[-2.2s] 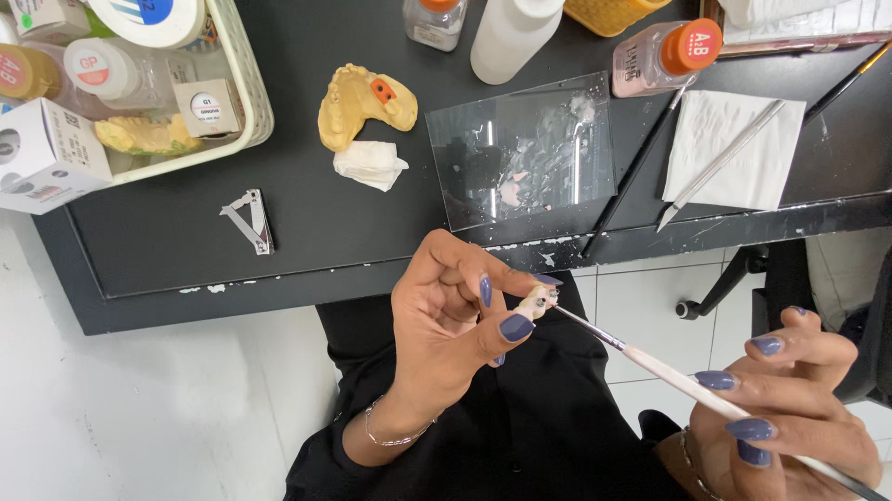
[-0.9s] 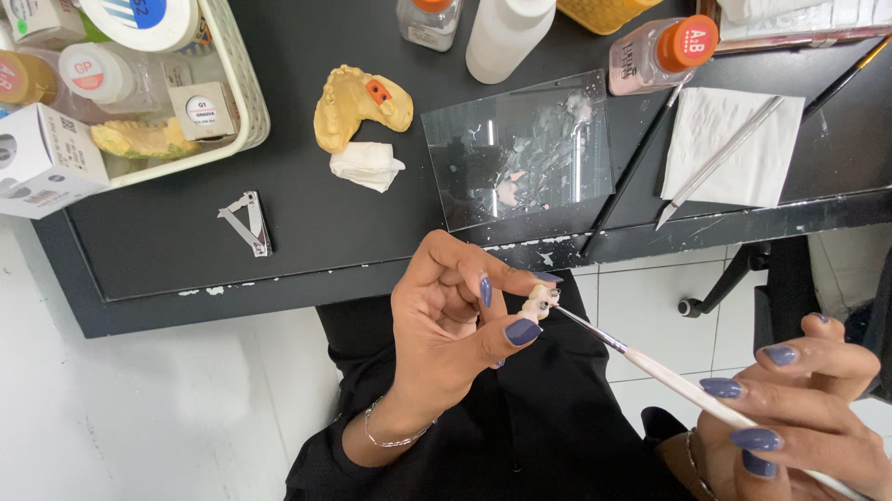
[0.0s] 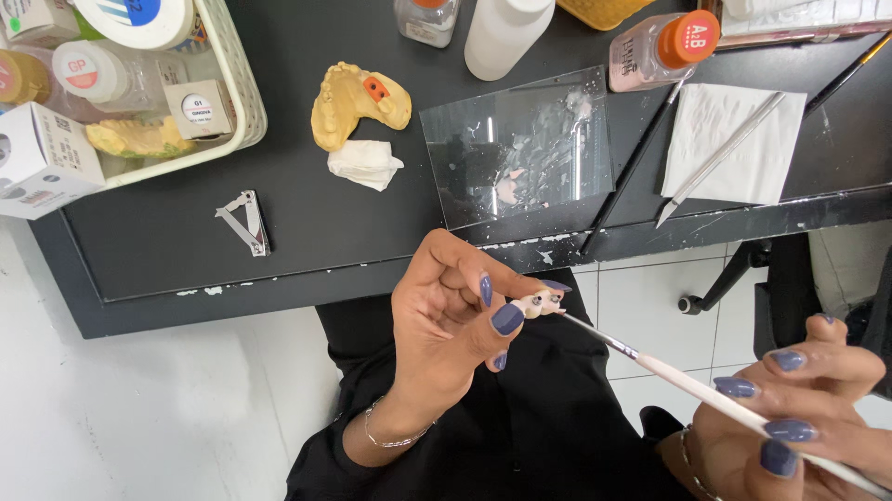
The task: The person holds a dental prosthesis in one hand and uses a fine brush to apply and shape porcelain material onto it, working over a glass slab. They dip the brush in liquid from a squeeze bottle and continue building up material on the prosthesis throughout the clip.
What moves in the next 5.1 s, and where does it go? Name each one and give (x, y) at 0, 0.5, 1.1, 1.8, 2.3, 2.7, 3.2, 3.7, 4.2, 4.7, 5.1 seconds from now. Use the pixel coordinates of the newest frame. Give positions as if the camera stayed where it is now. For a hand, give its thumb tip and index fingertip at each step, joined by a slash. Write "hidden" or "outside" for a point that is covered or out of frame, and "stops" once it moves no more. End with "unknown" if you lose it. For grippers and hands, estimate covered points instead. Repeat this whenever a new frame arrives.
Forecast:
small ivory dental prosthesis: (538, 303) (555, 311) (552, 319) (547, 316) (556, 308) stops
fine brush with white handle: (736, 412) (735, 411) (707, 397) (714, 406) (727, 438) (716, 444) (723, 446) (719, 442) (720, 437) (728, 440) (723, 432)
left hand: (509, 301)/(480, 285) (521, 310)/(498, 288) (517, 313)/(505, 290) (509, 309)/(498, 288) (524, 318)/(498, 287) (520, 313)/(499, 288) (523, 317)/(499, 295) (528, 320)/(505, 286) stops
right hand: (783, 432)/(773, 426) (796, 448)/(780, 420) (769, 435)/(762, 410) (752, 435)/(772, 422) (784, 473)/(751, 441) (754, 484)/(732, 451) (767, 477)/(746, 446) (782, 482)/(758, 449) (785, 480)/(764, 449) stops

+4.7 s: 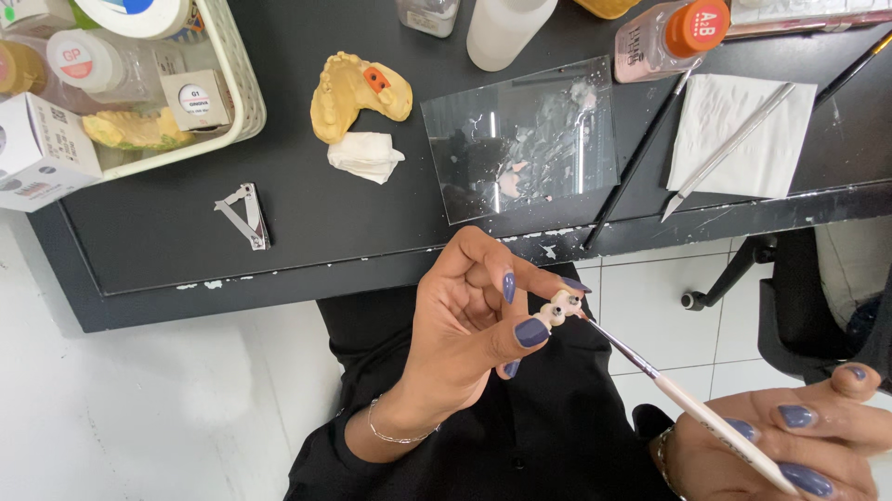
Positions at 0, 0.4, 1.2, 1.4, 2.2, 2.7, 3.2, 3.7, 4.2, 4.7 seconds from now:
small ivory dental prosthesis: (559, 308) (560, 306) (561, 304) (562, 305) (560, 306) (559, 308) (556, 303) (500, 188) (497, 182) (511, 183)
fine brush with white handle: (732, 437) (726, 429) (734, 436) (734, 438) (727, 429) (723, 436) (727, 426) (670, 272) (637, 246) (619, 225)
left hand: (533, 319)/(499, 281) (534, 320)/(500, 282) (536, 317)/(502, 279) (540, 318)/(503, 280) (535, 318)/(502, 282) (537, 322)/(502, 284) (526, 312)/(498, 280) (483, 195)/(452, 162) (481, 190)/(452, 158) (495, 195)/(469, 164)
right hand: (792, 476)/(770, 445) (792, 477)/(770, 444) (795, 475)/(772, 442) (798, 480)/(775, 445) (801, 476)/(777, 442) (798, 469)/(778, 438) (794, 459)/(770, 429) (672, 285)/(679, 276) (621, 240)/(629, 220) (608, 226)/(613, 204)

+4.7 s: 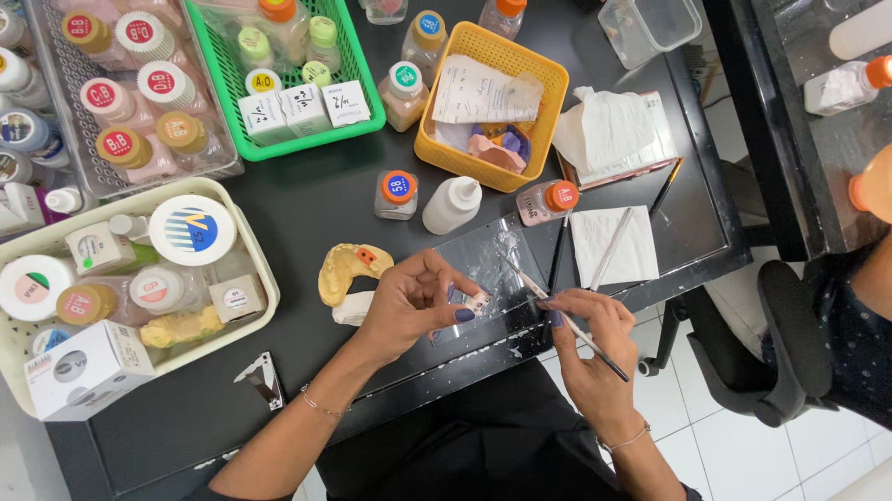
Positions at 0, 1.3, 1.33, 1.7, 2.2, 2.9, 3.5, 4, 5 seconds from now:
fine brush with white handle: (562, 316) (545, 335) (545, 335) (539, 327) (545, 325) (543, 321) (608, 312) (619, 315) (613, 319)
left hand: (466, 314)/(439, 294) (470, 320)/(450, 299) (470, 320)/(450, 300) (468, 319)/(449, 300) (470, 314)/(448, 298) (474, 312)/(449, 295) (471, 308)/(450, 291) (461, 299)/(441, 284) (447, 295)/(443, 286)
right hand: (555, 318)/(553, 302) (546, 352)/(532, 318) (545, 352)/(531, 318) (544, 341)/(527, 308) (538, 341)/(533, 305) (541, 337)/(533, 303) (601, 317)/(605, 289) (604, 313)/(608, 292) (597, 320)/(607, 282)

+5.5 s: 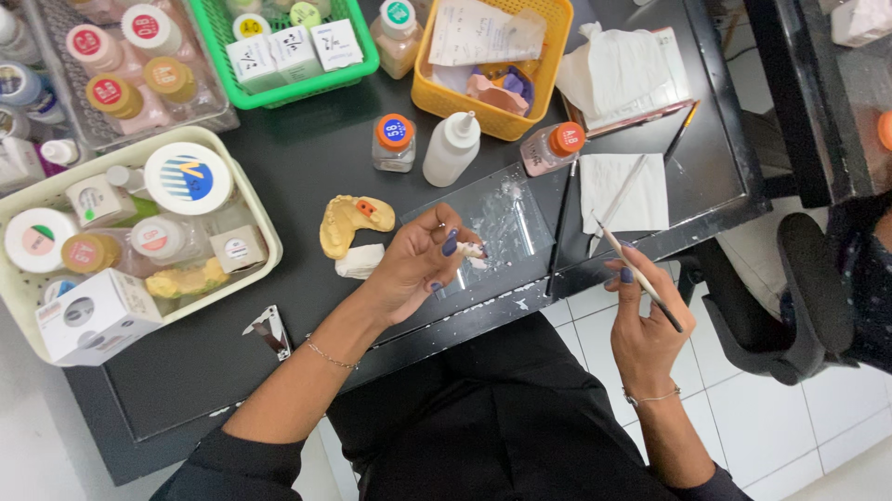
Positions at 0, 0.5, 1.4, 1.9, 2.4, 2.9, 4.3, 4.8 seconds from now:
small ivory dental prosthesis: (470, 249) (478, 252) (480, 252) (481, 253) (477, 253) (479, 261) (471, 273) (453, 295)
fine brush with white handle: (634, 270) (636, 263) (602, 333) (605, 335) (617, 337) (609, 348) (574, 277) (556, 235)
left hand: (454, 246)/(451, 240) (456, 246)/(457, 242) (458, 247)/(458, 243) (461, 249)/(457, 245) (455, 252)/(456, 243) (463, 264)/(455, 247) (460, 273)/(449, 255) (445, 300)/(435, 276)
right hand: (622, 270)/(627, 246) (624, 260)/(625, 245) (599, 340)/(585, 318) (604, 341)/(589, 320) (617, 342)/(612, 322) (609, 349)/(598, 332) (567, 295)/(562, 286) (546, 256)/(550, 243)

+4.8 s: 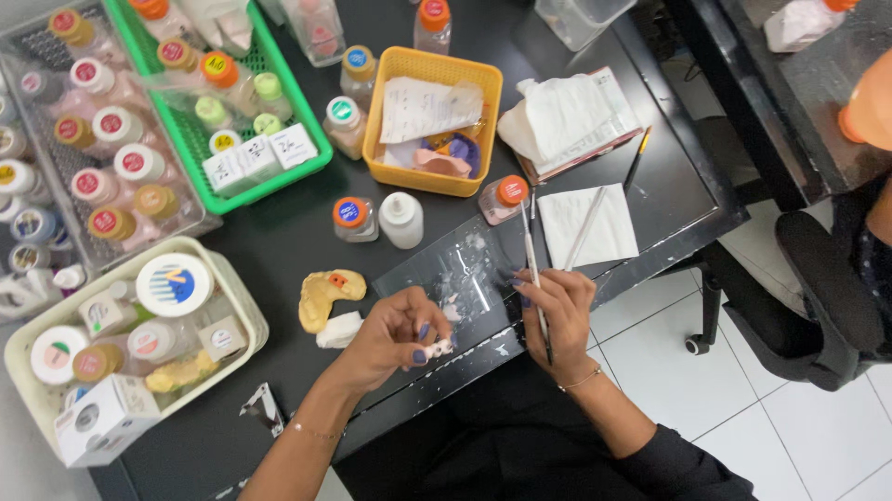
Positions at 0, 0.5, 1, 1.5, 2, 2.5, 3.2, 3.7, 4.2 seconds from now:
small ivory dental prosthesis: (438, 348) (460, 381) (435, 372) (467, 375) (471, 367) (476, 364) (478, 365) (462, 378) (480, 367)
fine brush with white handle: (534, 274) (518, 282) (540, 287) (572, 286) (608, 364) (583, 381) (586, 385) (586, 397) (589, 384)
left hand: (428, 355)/(420, 331) (456, 392)/(419, 386) (436, 379)/(401, 391) (468, 385)/(428, 397) (459, 373)/(430, 375) (469, 378)/(437, 372) (471, 375)/(440, 372) (455, 387)/(426, 382) (472, 377)/(441, 376)
right hand: (529, 295)/(527, 284) (511, 297)/(511, 286) (530, 292)/(535, 284) (565, 297)/(572, 296) (619, 376)/(612, 350) (596, 379)/(587, 377) (600, 392)/(593, 379) (591, 409)/(570, 394) (608, 400)/(592, 386)

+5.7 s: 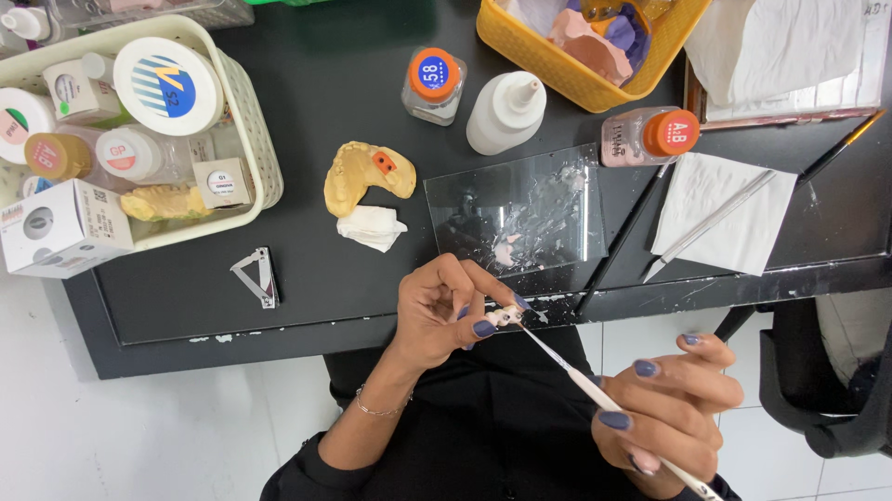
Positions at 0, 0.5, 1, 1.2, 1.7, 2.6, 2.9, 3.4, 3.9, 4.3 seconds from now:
small ivory dental prosthesis: (503, 316) (505, 318) (503, 318) (502, 318) (485, 308) (482, 301) stops
fine brush with white handle: (623, 419) (619, 415) (645, 427) (693, 392) (755, 344) (641, 293) (635, 290) (634, 284) (775, 292) (745, 302)
left hand: (490, 322)/(458, 309) (493, 330)/(460, 309) (491, 328)/(456, 309) (488, 327)/(454, 307) (479, 318)/(441, 297) (469, 307)/(442, 293) (467, 308)/(442, 292) (466, 310)/(441, 294) (462, 305)/(441, 291) (461, 298)/(442, 283)
right hand: (645, 463)/(617, 419) (637, 456)/(620, 414) (687, 478)/(657, 426) (713, 428)/(717, 397) (749, 362)/(746, 336) (626, 281)/(625, 275) (610, 277)/(609, 267) (629, 284)/(628, 272) (792, 325)/(803, 319) (760, 324)/(764, 315)

